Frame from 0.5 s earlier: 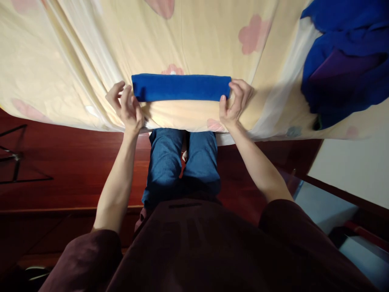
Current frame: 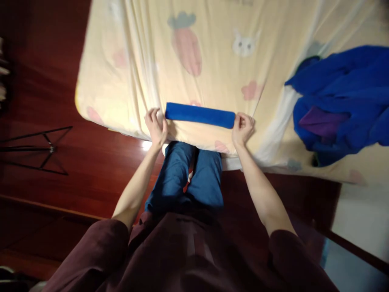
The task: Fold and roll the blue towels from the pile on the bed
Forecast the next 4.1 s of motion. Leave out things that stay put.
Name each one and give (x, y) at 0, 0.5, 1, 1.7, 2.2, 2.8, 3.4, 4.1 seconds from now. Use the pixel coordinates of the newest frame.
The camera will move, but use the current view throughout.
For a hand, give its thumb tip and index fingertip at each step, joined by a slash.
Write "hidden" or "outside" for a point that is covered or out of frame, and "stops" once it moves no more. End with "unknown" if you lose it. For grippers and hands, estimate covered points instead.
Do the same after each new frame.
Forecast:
blue towel: (200, 115) (201, 115) (188, 95) (98, 61) (103, 67) (102, 60) stops
left hand: (166, 116)/(160, 109) (177, 108)/(173, 115) (155, 84)/(149, 85) outside/(10, 33) (10, 56)/(20, 41) (112, 156)/(108, 135) (176, 181)/(170, 163) (178, 178)/(171, 163)
right hand: (242, 115)/(238, 112) (219, 123)/(220, 109) (206, 117)/(205, 108) (111, 104)/(109, 97) (107, 103)/(107, 99) (145, 153)/(144, 145) (183, 177)/(177, 171) (347, 137)/(353, 128)

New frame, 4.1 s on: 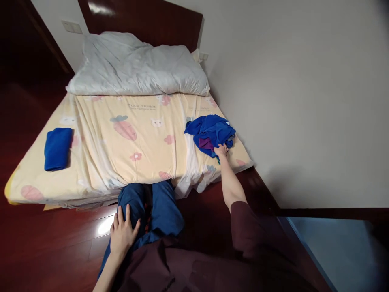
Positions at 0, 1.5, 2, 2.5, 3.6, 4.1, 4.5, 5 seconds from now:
blue towel: (214, 132) hidden hidden hidden (160, 182) (126, 169) (133, 168) (134, 189)
right hand: (216, 149)/(217, 145) (167, 147)/(165, 143) (204, 130)/(203, 130) (183, 151)/(180, 148) (186, 157)/(184, 156) (204, 129)/(203, 127) (208, 135)/(204, 134) (217, 157)/(219, 156)

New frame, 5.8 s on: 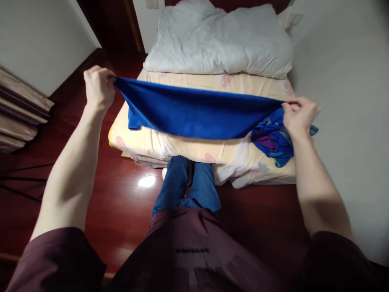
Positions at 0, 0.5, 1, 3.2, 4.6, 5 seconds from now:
blue towel: (194, 113) (189, 128) (191, 138) (185, 133) (189, 134) (189, 134)
left hand: (113, 79)/(115, 78) (136, 134)/(139, 136) (141, 152)/(144, 154) (160, 117)/(152, 112) (197, 176)/(196, 167) (194, 157)/(193, 153)
right hand: (281, 107)/(279, 104) (240, 146)/(238, 146) (238, 162)/(236, 162) (228, 121)/(234, 119) (200, 174)/(203, 166) (197, 174)/(200, 166)

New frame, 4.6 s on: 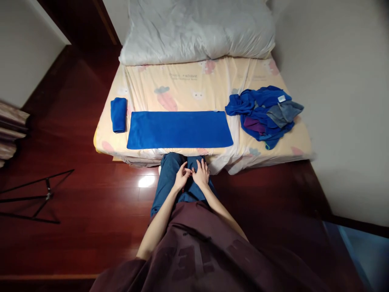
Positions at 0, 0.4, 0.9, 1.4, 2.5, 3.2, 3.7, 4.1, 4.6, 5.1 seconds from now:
blue towel: (179, 130) (179, 130) (179, 130) (176, 129) (176, 128) (179, 123) (156, 111) (154, 116) (155, 119) (162, 126)
left hand: (191, 171)/(189, 162) (185, 153)/(185, 148) (182, 147)/(182, 150) (181, 145)/(184, 149) (182, 147)/(186, 145) (171, 144)/(175, 149) (98, 94)/(102, 102) (60, 72)/(80, 93) (77, 89)/(82, 95) (98, 100)/(100, 101)
right hand: (194, 169)/(197, 160) (191, 169)/(194, 160) (192, 163)/(190, 161) (181, 111)/(183, 107) (176, 112)/(181, 112) (182, 97)/(186, 99) (194, 66)/(205, 75) (205, 66)/(211, 73) (200, 76)/(207, 75) (213, 102)/(220, 98)

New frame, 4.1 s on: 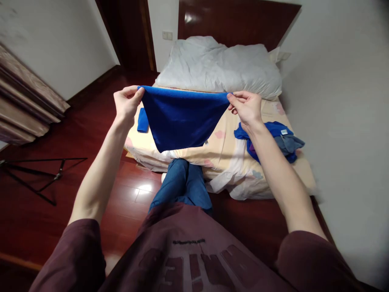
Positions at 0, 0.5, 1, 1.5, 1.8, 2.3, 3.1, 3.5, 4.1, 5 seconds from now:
blue towel: (184, 117) (182, 120) (186, 126) (193, 149) (193, 138) (197, 120) (193, 139) (192, 144) (190, 148) (191, 150)
left hand: (141, 79)/(142, 92) (142, 90)/(141, 94) (153, 98)/(151, 100) (167, 124)/(163, 124) (173, 106)/(169, 106) (173, 121)/(170, 121) (171, 149)/(169, 151) (171, 155)/(166, 158) (177, 131)/(177, 129) (182, 127)/(183, 126)
right hand: (226, 92)/(230, 97) (222, 97)/(226, 98) (228, 116)/(233, 115) (242, 144)/(245, 141) (228, 119)/(233, 121) (220, 134)/(223, 134) (209, 156)/(214, 158) (209, 167)/(211, 166) (208, 135)/(210, 136) (210, 132)/(211, 133)

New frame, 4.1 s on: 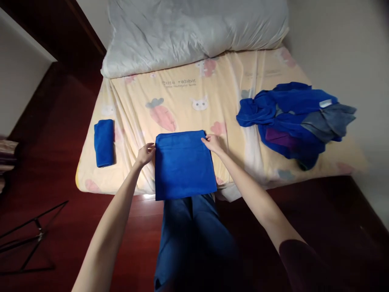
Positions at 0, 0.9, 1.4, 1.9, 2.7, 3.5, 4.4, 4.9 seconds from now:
blue towel: (184, 164) (185, 163) (185, 153) (185, 151) (184, 148) stops
left hand: (156, 149)/(155, 145) (163, 137)/(163, 135) (158, 126)/(155, 126) (179, 136)/(174, 129) (175, 163)/(171, 152) (182, 188)/(169, 176) (169, 187)/(173, 176) (163, 181)/(167, 174)
right hand: (201, 139)/(205, 141) (203, 131)/(205, 132) (202, 119)/(205, 119) (181, 134)/(180, 127) (200, 153)/(203, 142) (206, 187)/(207, 173) (215, 179)/(212, 170) (216, 173)/(210, 166)

